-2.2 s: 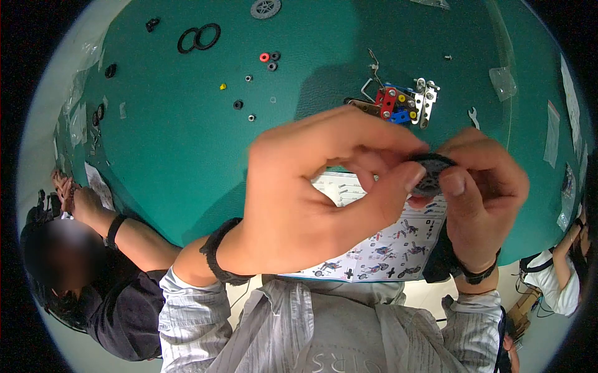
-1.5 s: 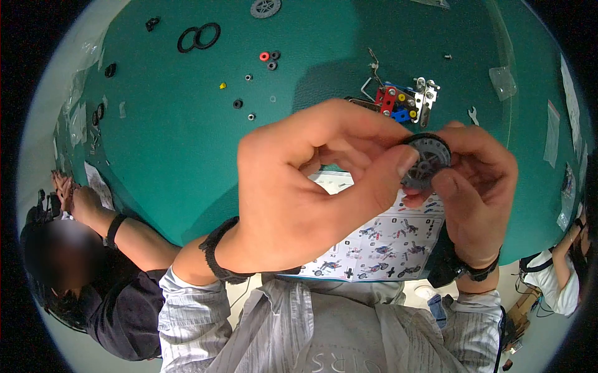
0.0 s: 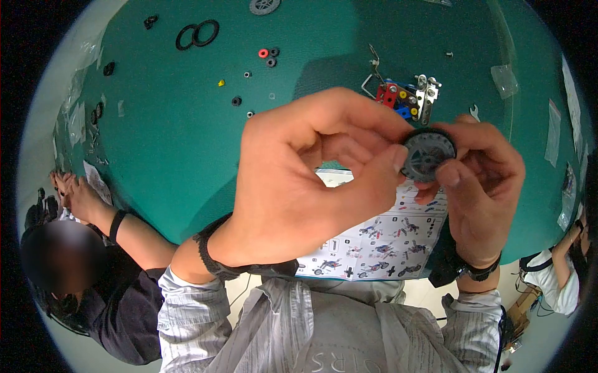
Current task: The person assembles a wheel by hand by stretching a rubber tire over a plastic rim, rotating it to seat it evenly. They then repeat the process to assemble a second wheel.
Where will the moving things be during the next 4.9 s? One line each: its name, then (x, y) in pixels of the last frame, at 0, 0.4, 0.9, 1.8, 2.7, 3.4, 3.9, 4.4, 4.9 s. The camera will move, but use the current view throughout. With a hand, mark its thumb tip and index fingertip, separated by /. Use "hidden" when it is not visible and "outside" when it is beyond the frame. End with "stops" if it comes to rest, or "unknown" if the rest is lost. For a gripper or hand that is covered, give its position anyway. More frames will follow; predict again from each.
gray plastic wheel with black tire: (428, 155) (423, 155) (423, 155) (427, 156) (426, 158) (429, 157) (428, 151) (414, 154) (408, 159)
left hand: (384, 154)/(396, 129) (376, 153)/(387, 129) (377, 166)/(385, 131) (395, 163)/(393, 127) (401, 177)/(400, 144) (395, 187)/(405, 127) (386, 168)/(391, 128) (396, 174)/(406, 119) (393, 172)/(396, 134)
right hand: (444, 166)/(434, 130) (439, 175)/(433, 134) (439, 169)/(431, 130) (444, 167)/(443, 133) (447, 160)/(443, 144) (443, 171)/(444, 130) (440, 168)/(444, 142) (437, 162)/(432, 124) (428, 163)/(425, 132)

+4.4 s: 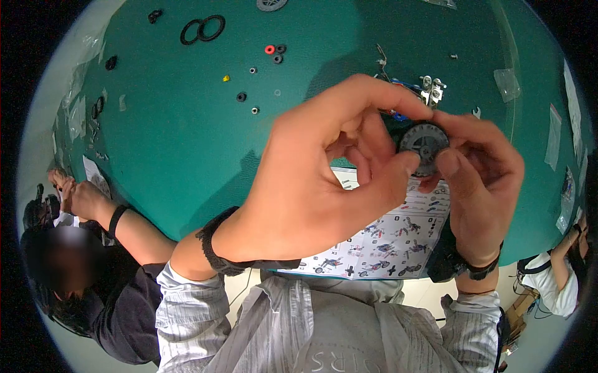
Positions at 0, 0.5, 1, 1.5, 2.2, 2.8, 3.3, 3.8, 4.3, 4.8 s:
gray plastic wheel with black tire: (422, 148) (415, 153) (390, 110) (397, 120) (406, 139) (420, 160) (427, 161) (417, 152) (423, 155) (425, 147)
black rubber tire ring: hidden hidden (402, 150) (405, 158) (478, 191) (469, 178) (449, 175) (454, 140) (439, 154) (426, 153)
left hand: (405, 167)/(415, 113) (401, 166)/(404, 129) (372, 114)/(373, 81) (376, 126)/(377, 94) (382, 148)/(385, 111) (390, 177)/(409, 135) (398, 179)/(410, 138) (399, 156)/(404, 126) (404, 153)/(407, 129) (401, 168)/(407, 116)
right hand: (444, 156)/(439, 120) (435, 158)/(432, 128) (434, 156)/(436, 137) (428, 160)/(434, 150) (473, 169)/(476, 148) (480, 180)/(480, 162) (469, 168)/(472, 158) (477, 142)/(463, 125) (463, 152)/(455, 137) (452, 160)/(462, 144)

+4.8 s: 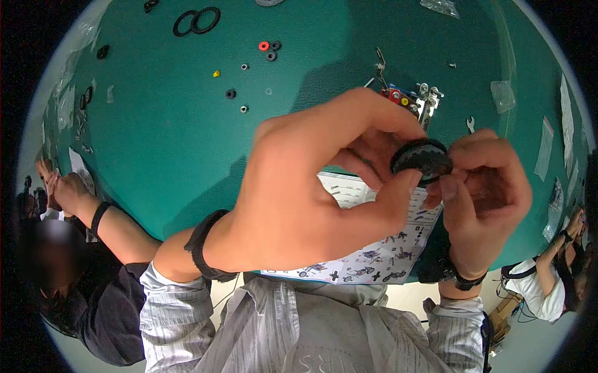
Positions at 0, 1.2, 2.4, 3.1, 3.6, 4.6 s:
gray plastic wheel with black tire: (421, 160) (434, 190) (449, 186) (452, 200) (449, 209) (440, 202)
black rubber tire ring: (422, 166) (432, 193) (442, 187) (443, 203) (441, 213) (433, 204)
left hand: (396, 180)/(407, 129) (390, 175)/(412, 157) (411, 205)/(444, 162) (402, 238)/(434, 168) (409, 231)/(437, 181) (410, 225)/(435, 167)
right hand: (447, 173)/(458, 159) (463, 219)/(443, 172) (445, 250)/(452, 136) (466, 266)/(448, 146) (461, 286)/(451, 167) (458, 248)/(444, 146)

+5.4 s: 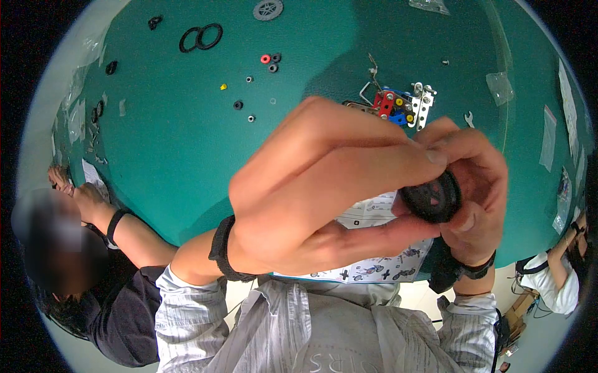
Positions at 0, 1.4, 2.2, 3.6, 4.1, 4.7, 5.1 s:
gray plastic wheel with black tire: (435, 193) (439, 189) (429, 178) (447, 191) (443, 194) (444, 188) (441, 187)
black rubber tire ring: (427, 196) (433, 191) (425, 179) (428, 201) (411, 192) (343, 176) (340, 224)
left hand: (405, 222)/(418, 160) (407, 233)/(424, 160) (402, 202)/(421, 156) (407, 230)/(431, 147) (397, 228)/(416, 129) (393, 203)/(396, 135) (379, 204)/(403, 183)
right hand: (473, 222)/(427, 140) (476, 229)/(438, 143) (448, 207)/(425, 126) (467, 219)/(444, 141) (472, 227)/(428, 144) (474, 230)/(436, 130) (475, 241)/(441, 134)

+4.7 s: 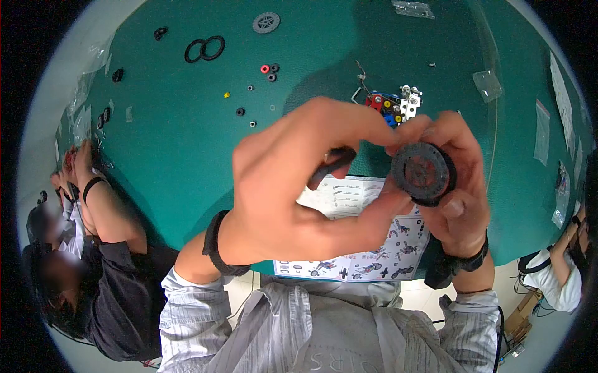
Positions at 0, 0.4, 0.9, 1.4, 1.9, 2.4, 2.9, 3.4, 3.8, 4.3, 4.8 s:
gray plastic wheel with black tire: (423, 173) (421, 174) (413, 178) (402, 172) (406, 170) (407, 177) (407, 184) (402, 182) (412, 199) (432, 203) (429, 213)
black rubber tire ring: (332, 167) (332, 212) (338, 221) (333, 196) (331, 182) (334, 190) (335, 191) (338, 194) (342, 230) (344, 273) (339, 269)
left hand: (379, 191)/(376, 129) (369, 195)/(386, 172) (371, 205)/(385, 171) (347, 178)/(366, 158) (377, 191)/(383, 145) (375, 202)/(383, 160) (381, 209)/(381, 163) (375, 205)/(377, 161) (371, 218)/(378, 185) (376, 237)/(389, 207) (392, 242)/(399, 197)
right hand: (452, 208)/(417, 125) (453, 217)/(421, 128) (443, 223)/(420, 137) (413, 236)/(412, 139) (421, 248)/(417, 139) (411, 256)/(423, 150) (404, 257)/(426, 169) (400, 254)/(421, 162) (419, 286)/(424, 164) (465, 237)/(417, 160) (465, 251)/(413, 165)

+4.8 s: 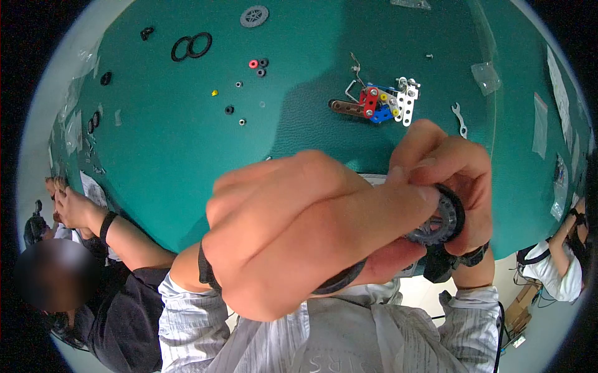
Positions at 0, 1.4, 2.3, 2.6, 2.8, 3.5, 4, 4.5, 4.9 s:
gray plastic wheel with black tire: (435, 214) (420, 208) (407, 169) (412, 158) (413, 167) (416, 166) (417, 168) (416, 175) (428, 204)
black rubber tire ring: (338, 276) (336, 266) (348, 226) (328, 179) (327, 179) (323, 185) (328, 188) (351, 195) (375, 248)
left hand: (393, 244)/(402, 198) (375, 239)/(379, 189) (367, 206)/(369, 154) (376, 178)/(367, 144) (373, 184)/(367, 156) (369, 188)/(367, 151) (371, 193)/(368, 155) (378, 183)/(372, 158) (380, 223)/(370, 192)
right hand: (474, 256)/(416, 162) (483, 218)/(377, 173) (420, 164)/(386, 140) (429, 160)/(398, 126) (424, 181)/(405, 136) (434, 193)/(425, 143) (434, 185)/(427, 146) (415, 191)/(427, 155) (414, 224)/(431, 177)

